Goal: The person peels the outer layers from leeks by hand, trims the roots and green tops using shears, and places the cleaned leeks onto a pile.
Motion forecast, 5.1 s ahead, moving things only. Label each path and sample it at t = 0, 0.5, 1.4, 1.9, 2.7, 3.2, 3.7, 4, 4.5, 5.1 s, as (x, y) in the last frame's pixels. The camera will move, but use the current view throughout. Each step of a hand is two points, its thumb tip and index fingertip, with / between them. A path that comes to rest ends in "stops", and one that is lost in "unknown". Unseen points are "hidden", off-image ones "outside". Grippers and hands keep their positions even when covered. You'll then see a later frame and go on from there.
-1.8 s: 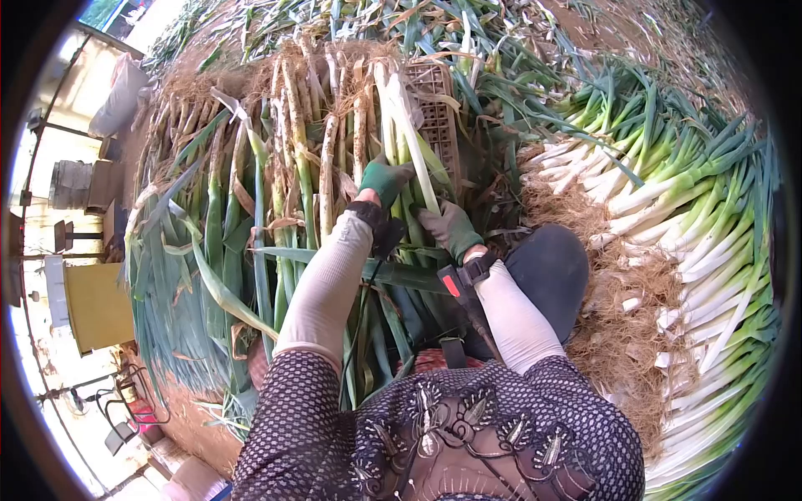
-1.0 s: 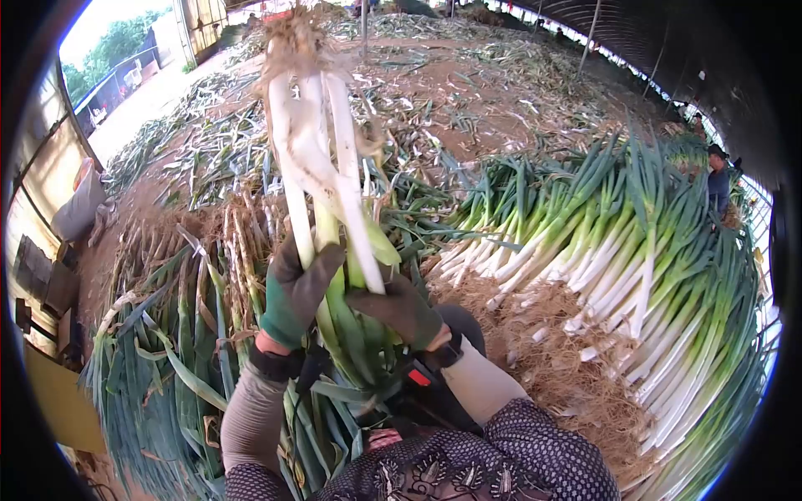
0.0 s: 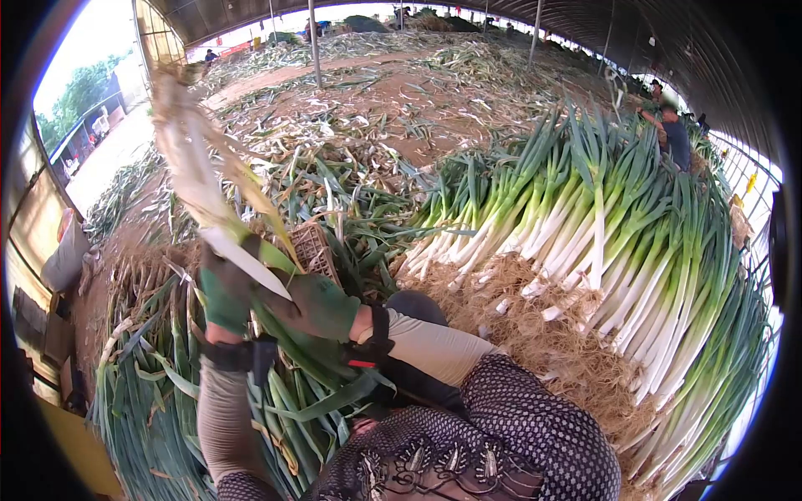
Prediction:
bunch of leeks: (226, 225) (57, 224) (287, 334) (265, 362) (284, 357) (276, 358) (257, 351) (276, 361) (277, 354) (290, 349)
peeled leek skins: hidden (403, 234) (317, 315) (411, 244) (305, 311) (327, 239) (308, 248) (289, 286) (329, 243) (312, 262)
right hand: (275, 301)/(273, 287) (378, 239)/(362, 244) (308, 344)/(303, 336) (413, 231)/(404, 230) (294, 346)/(287, 350) (323, 247)/(328, 244) (301, 279)/(298, 262) (279, 300)/(272, 295) (316, 253)/(310, 249) (306, 277)/(306, 274)

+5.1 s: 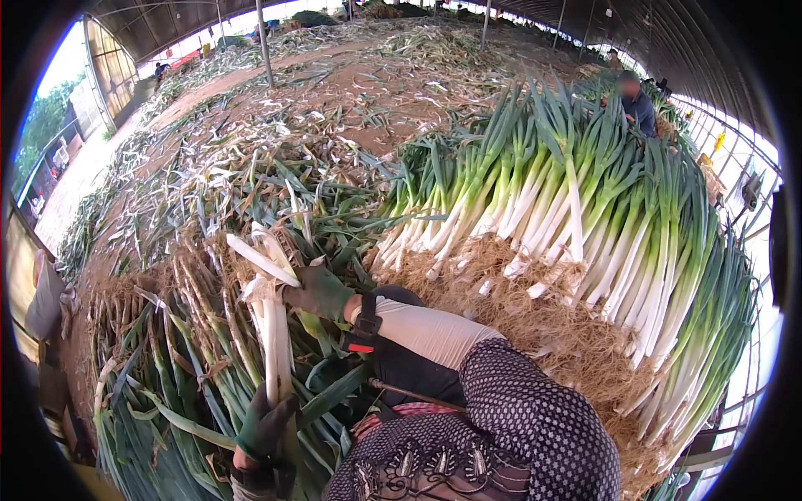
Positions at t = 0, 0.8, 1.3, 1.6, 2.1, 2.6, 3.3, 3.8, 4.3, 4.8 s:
bunch of leeks: (278, 369) (267, 379) (279, 375) (279, 377) (291, 378) (286, 388) (293, 389) (299, 395) (273, 401) (263, 398)
peeled leek skins: (286, 273) (305, 252) (268, 292) (291, 226) (270, 308) (280, 287) (272, 294) (271, 267) (322, 182) (445, 312)
left hand: (292, 400)/(290, 384) (286, 401)/(277, 388) (298, 403)/(260, 365) (299, 409)/(260, 370) (305, 414)/(273, 375) (303, 411)/(269, 388) (315, 420)/(300, 397) (317, 424)/(293, 412) (293, 427)/(279, 416) (280, 421)/(271, 407)
right hand: (281, 290)/(281, 287) (293, 271)/(288, 262) (268, 317)/(269, 310) (284, 236)/(291, 237) (282, 315)/(282, 303) (291, 318)/(291, 313) (294, 329)/(286, 315) (274, 302)/(282, 290) (326, 202)/(331, 197) (472, 360)/(474, 350)

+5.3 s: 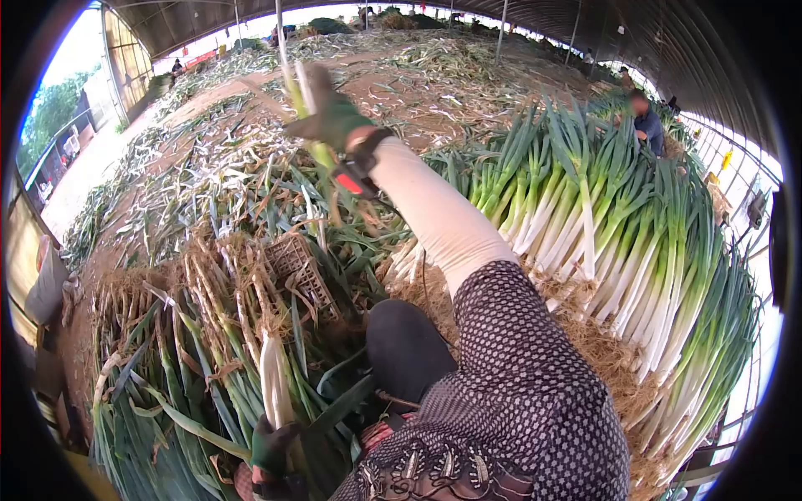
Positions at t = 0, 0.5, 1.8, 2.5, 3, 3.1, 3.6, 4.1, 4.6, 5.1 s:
metal trimming tool with hose: hidden hidden hidden hidden (365, 414) (364, 397) (358, 300) (379, 289) (323, 317) (341, 359)
loose green leek leaf: (343, 406) (343, 406) (343, 406) (329, 413) (281, 413) (277, 408) (308, 313) (382, 344) hidden hidden
left hand: (294, 427)/(287, 414) (293, 430)/(286, 398) (291, 407)/(288, 393) (322, 433)/(307, 410) (229, 429)/(228, 416) (224, 426)/(223, 414) (319, 395)/(314, 380) (374, 430)/(368, 427) (351, 346)/(310, 317) (337, 366)/(343, 356)
right hand: (285, 142)/(291, 96) (284, 366)/(275, 367) (597, 240)/(618, 232) (350, 383)/(375, 374) (371, 404)/(369, 404) (372, 397)/(368, 399) (385, 314)/(385, 323) (415, 318)/(407, 322) (382, 348)/(361, 353) (358, 384)/(363, 379)

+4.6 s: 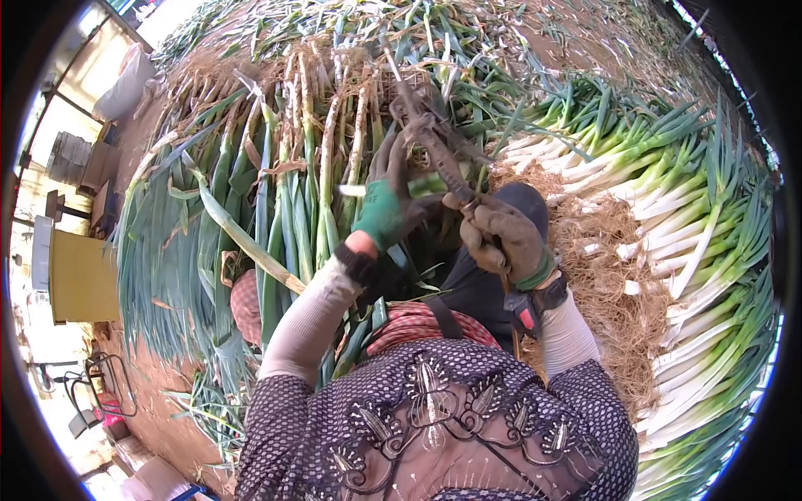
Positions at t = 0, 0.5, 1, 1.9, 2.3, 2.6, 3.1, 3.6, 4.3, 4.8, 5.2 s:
metal trimming tool with hose: (432, 140) (418, 203) (406, 210) (414, 207) (414, 212) (413, 214) (416, 207) (433, 203) (414, 239) (383, 154) (381, 151)
leek with long green leaves: (352, 175) (352, 175) (352, 175) (374, 179) (375, 187) (363, 140) hidden (384, 133) (382, 191) (363, 186) (355, 183)
left hand: (441, 193)/(412, 139) (412, 208)/(423, 201) (370, 237)/(361, 212) (368, 199)/(355, 197) (360, 202)/(348, 196) (329, 174)/(323, 168) unknown
right hand: (482, 211)/(452, 205) (421, 240)/(428, 238) (411, 235)/(420, 217) (421, 237)/(433, 226) (420, 241)/(431, 225) (419, 241)/(431, 224) (418, 236)/(429, 219) (428, 221)/(427, 217) (423, 272)/(424, 242) (388, 178)/(401, 162) (383, 173)/(397, 156)

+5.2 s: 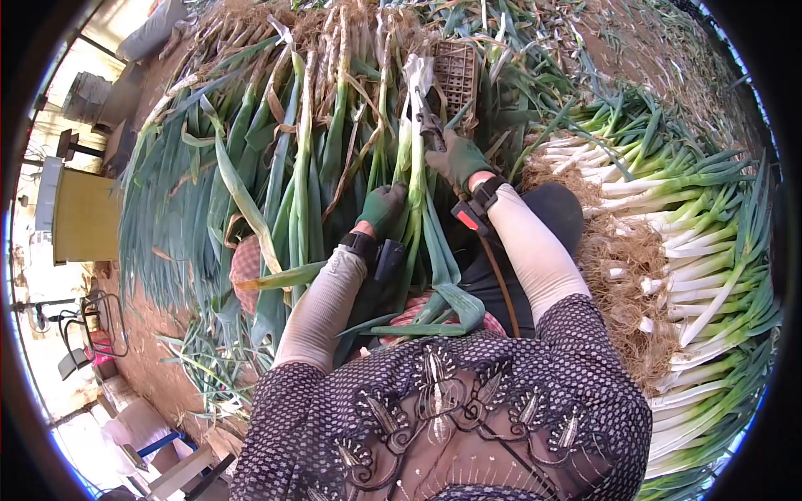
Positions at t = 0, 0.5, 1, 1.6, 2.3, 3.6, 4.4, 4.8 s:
metal trimming tool with hose: (430, 129) (462, 139) (428, 191) (418, 198) (420, 119) (437, 157) (417, 210) (434, 216)
leek with long green leaves: (411, 175) (445, 154) (427, 169) stops
thin leek: (380, 144) (380, 144) (385, 152) (382, 159) (409, 170) (423, 194) hidden hidden
leek with withered outer leaf: (303, 150) (303, 150) (303, 150) (303, 150) (303, 150) (296, 153) (383, 145) (378, 150)
left hand: (404, 182)/(404, 199) (427, 177)/(425, 179) (390, 180)/(388, 180) (402, 190)/(402, 186) (420, 213)/(421, 207) (302, 164)/(289, 166) (383, 160)/(378, 164) (381, 173)/(374, 179)
right hand: (429, 154)/(446, 137) (446, 164)/(451, 147) (433, 226)/(438, 205) (425, 234)/(434, 214) (418, 141)/(435, 127) (433, 185)/(451, 174) (415, 238)/(420, 228) (429, 247)/(434, 241)

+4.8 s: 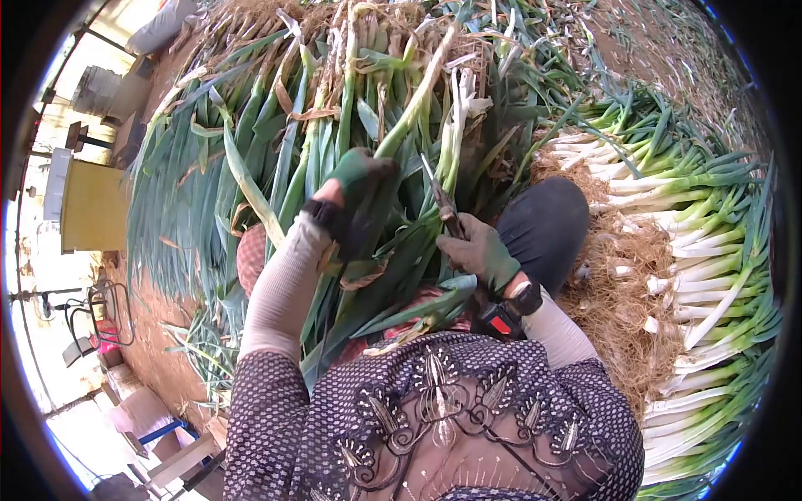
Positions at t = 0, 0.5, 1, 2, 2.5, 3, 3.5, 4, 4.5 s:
metal trimming tool with hose: (446, 209) (433, 176) (425, 191) (436, 113) (439, 109) (449, 160) (459, 175) (452, 173) (456, 180)
leek with withered outer leaf: (391, 144) (395, 148) (390, 148) (404, 148) (404, 143) (426, 154) (422, 145) (422, 145) hidden
leek with pale green stalk: (346, 106) (346, 106) (346, 106) (346, 106) (346, 106) (346, 106) (340, 101) (384, 123) (407, 127)
left hand: (394, 165)/(387, 172) (398, 169)/(388, 171) (384, 172)/(379, 174) (390, 171)/(386, 172) (381, 157)/(386, 180) (419, 175)/(406, 162) (342, 141)/(339, 130) (399, 167)/(360, 138) (410, 159)/(397, 146)
right hand: (440, 239)/(445, 234) (429, 201)/(441, 205) (427, 222)/(437, 214) (436, 129)/(449, 134) (437, 131)/(450, 134) (448, 182)/(462, 174) (452, 196)/(466, 190) (449, 199)/(456, 187) (446, 207)/(473, 189)

